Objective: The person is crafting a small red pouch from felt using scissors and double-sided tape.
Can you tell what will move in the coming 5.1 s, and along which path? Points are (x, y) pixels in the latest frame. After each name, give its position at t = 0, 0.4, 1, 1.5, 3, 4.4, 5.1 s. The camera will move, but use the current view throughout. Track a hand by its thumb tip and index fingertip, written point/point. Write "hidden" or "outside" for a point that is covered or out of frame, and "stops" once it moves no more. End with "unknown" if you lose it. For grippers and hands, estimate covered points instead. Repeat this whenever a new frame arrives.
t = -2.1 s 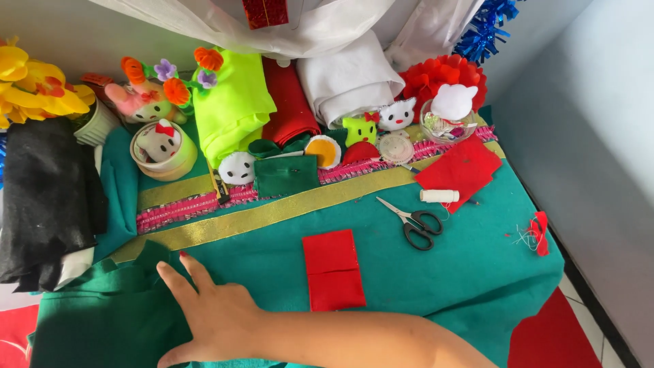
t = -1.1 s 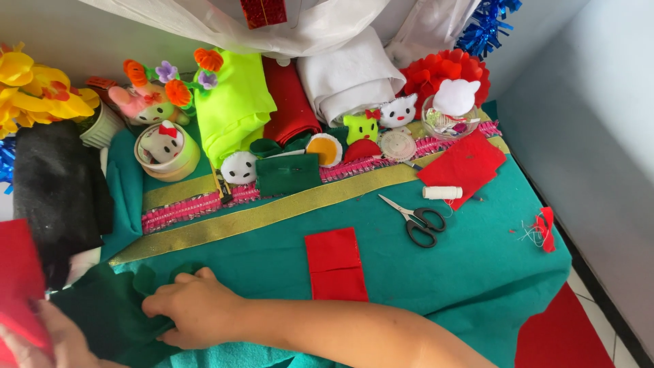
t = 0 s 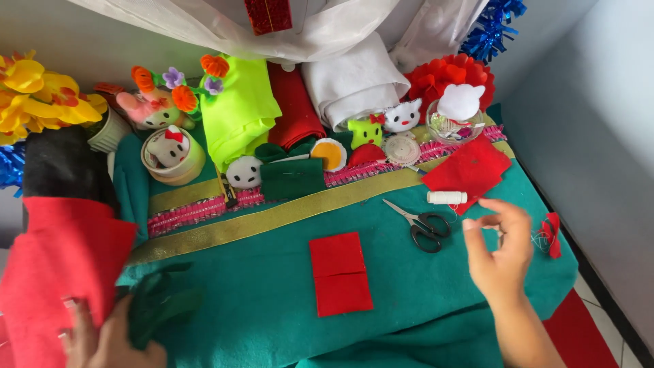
large red felt sheet: (63, 274) (60, 286) (54, 305) (4, 296) (40, 334) stops
dark green felt piece: (158, 302) (170, 294) (187, 283) (169, 296) stops
folded black felt: (66, 169) (66, 169) (66, 169) (66, 169) (1, 189) (56, 178) (44, 178)
right hand: (463, 223)/(483, 205) (453, 216)/(466, 190) (452, 214)/(465, 191) (452, 216)/(461, 198) (453, 215)/(453, 208) stops

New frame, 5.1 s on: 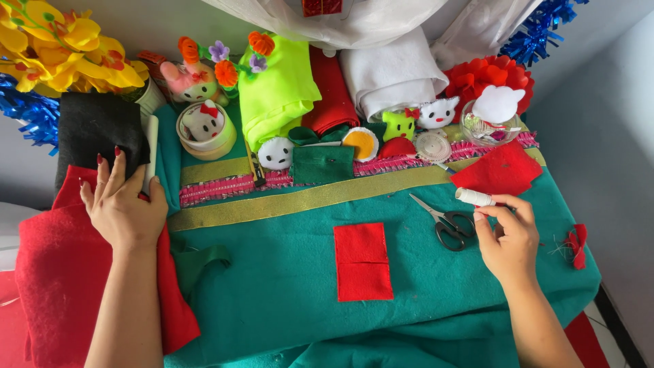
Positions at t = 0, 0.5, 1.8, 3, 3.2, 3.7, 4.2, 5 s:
white cat-head paper template: hidden hidden hidden (405, 200) (362, 239) (357, 260) (359, 262) (377, 276)
red felt half-circle: (398, 147) (398, 147) (398, 147) (428, 187) (424, 196) (430, 175) (432, 144) (432, 144)
left hand: (152, 179)/(146, 167) (151, 179)/(145, 166) (144, 174)/(148, 169) (330, 254)/(330, 239) (361, 252)/(349, 278) (348, 263)/(333, 263) (352, 264)/(349, 251) (369, 274)/(346, 236)
right hand: (476, 215)/(480, 208) (476, 214)/(480, 208) (410, 154)/(415, 153) (436, 221)/(441, 217) (391, 261)/(382, 250) (432, 184)/(431, 173) (388, 247)/(379, 226) (386, 297)/(384, 290)

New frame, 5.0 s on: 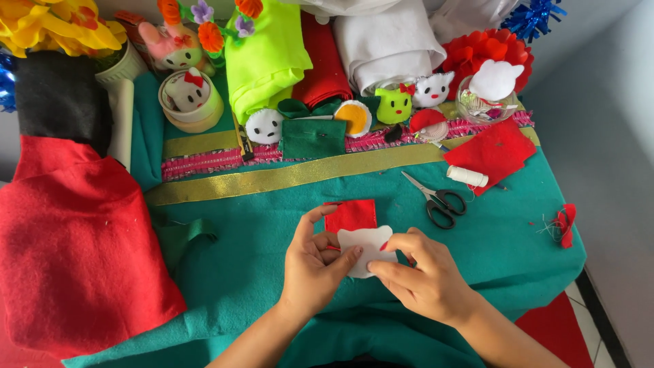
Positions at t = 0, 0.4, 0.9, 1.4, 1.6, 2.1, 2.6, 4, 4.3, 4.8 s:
small red felt pouch: (354, 223) (354, 223) (354, 223) (354, 223) (354, 223) (354, 223) (354, 223) (339, 224) stops
white cat-head paper template: (366, 250) (341, 226) (325, 214) (283, 197) (287, 191) (291, 176) (271, 167) stops
red felt half-circle: (426, 120) (426, 120) (426, 120) (448, 104) (448, 117) (447, 121) stops
left hand: (358, 248)/(336, 211) (328, 230)/(337, 212) (349, 238)/(324, 206) (333, 229)/(285, 191) (327, 224)/(287, 186) (311, 197)/(297, 172) (349, 224)/(319, 174) (348, 201)/(349, 199) (352, 201)/(349, 198) (358, 202)/(349, 199)
right hand: (375, 271)/(372, 264) (511, 193)/(503, 203) (452, 118)/(442, 107) (450, 114)/(459, 109) (448, 130)/(460, 133) (420, 125)/(417, 121) (397, 179)/(394, 175) (373, 193)/(372, 195) (378, 193)/(379, 195) (374, 192)/(374, 193)

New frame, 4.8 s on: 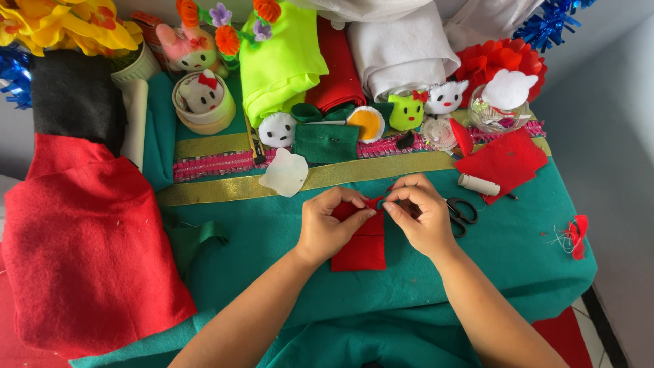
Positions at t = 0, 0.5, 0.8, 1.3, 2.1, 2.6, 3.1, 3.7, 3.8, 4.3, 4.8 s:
left hand: (372, 210)/(363, 207) (373, 211)/(364, 198) (373, 211)/(367, 204) (373, 215)/(369, 206) (372, 222)/(368, 220) (364, 215)/(358, 198) (367, 216)/(358, 207) stops
right hand: (387, 200)/(387, 201) (385, 202)/(382, 202) (383, 206)/(380, 205) (380, 208)/(377, 207) (398, 198)/(395, 189) (381, 203)/(375, 202) (375, 209)/(372, 203) stops

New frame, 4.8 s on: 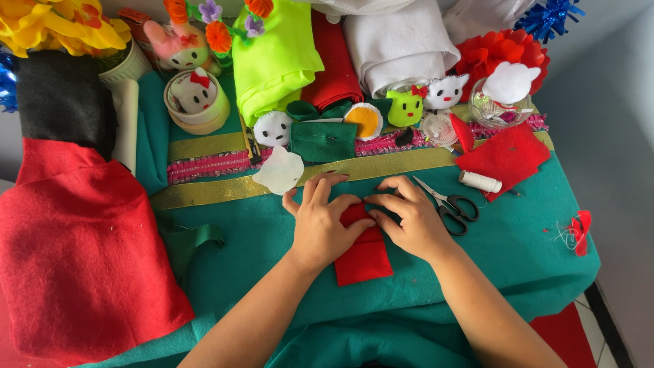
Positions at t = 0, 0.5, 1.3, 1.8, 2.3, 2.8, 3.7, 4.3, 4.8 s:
left hand: (368, 219)/(354, 205) (368, 219)/(354, 205) (367, 219)/(354, 205) (366, 212)/(353, 203) (327, 204)/(345, 199) (323, 194)/(337, 190) (364, 215)/(360, 218) (363, 217)/(359, 218) (358, 207)/(351, 208)
right hand: (371, 211)/(366, 202) (371, 208)/(365, 198) (372, 204)/(370, 192) (375, 202)/(370, 193) (373, 205)/(367, 201) (373, 208)/(369, 208) (402, 187)/(401, 187) (439, 134)/(437, 134) (422, 138)/(422, 140)

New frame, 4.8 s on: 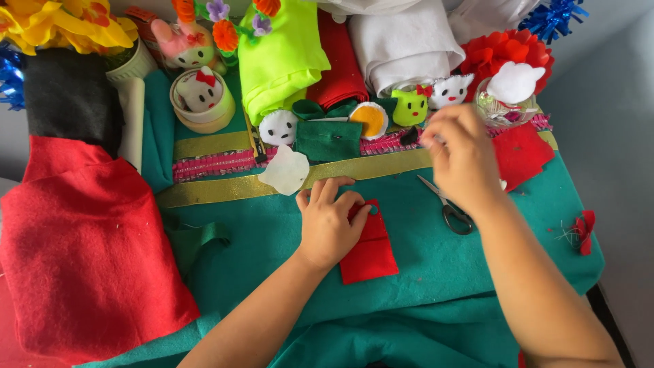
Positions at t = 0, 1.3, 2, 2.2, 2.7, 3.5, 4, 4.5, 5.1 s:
left hand: (364, 206)/(357, 207) (373, 217)/(359, 203) (356, 214)/(357, 209) (363, 214)/(358, 208) (365, 214)/(358, 209) (365, 214)/(359, 209) (365, 215)/(360, 208) (364, 216)/(360, 208) (364, 205)/(355, 201)
right hand: (429, 137)/(429, 139) (378, 201)/(375, 200) (375, 207)/(371, 206) (375, 208)/(371, 207) (377, 206)/(375, 206) (381, 202)/(370, 208) (397, 201)/(379, 209) (395, 204)/(374, 211) (414, 192)/(397, 188)

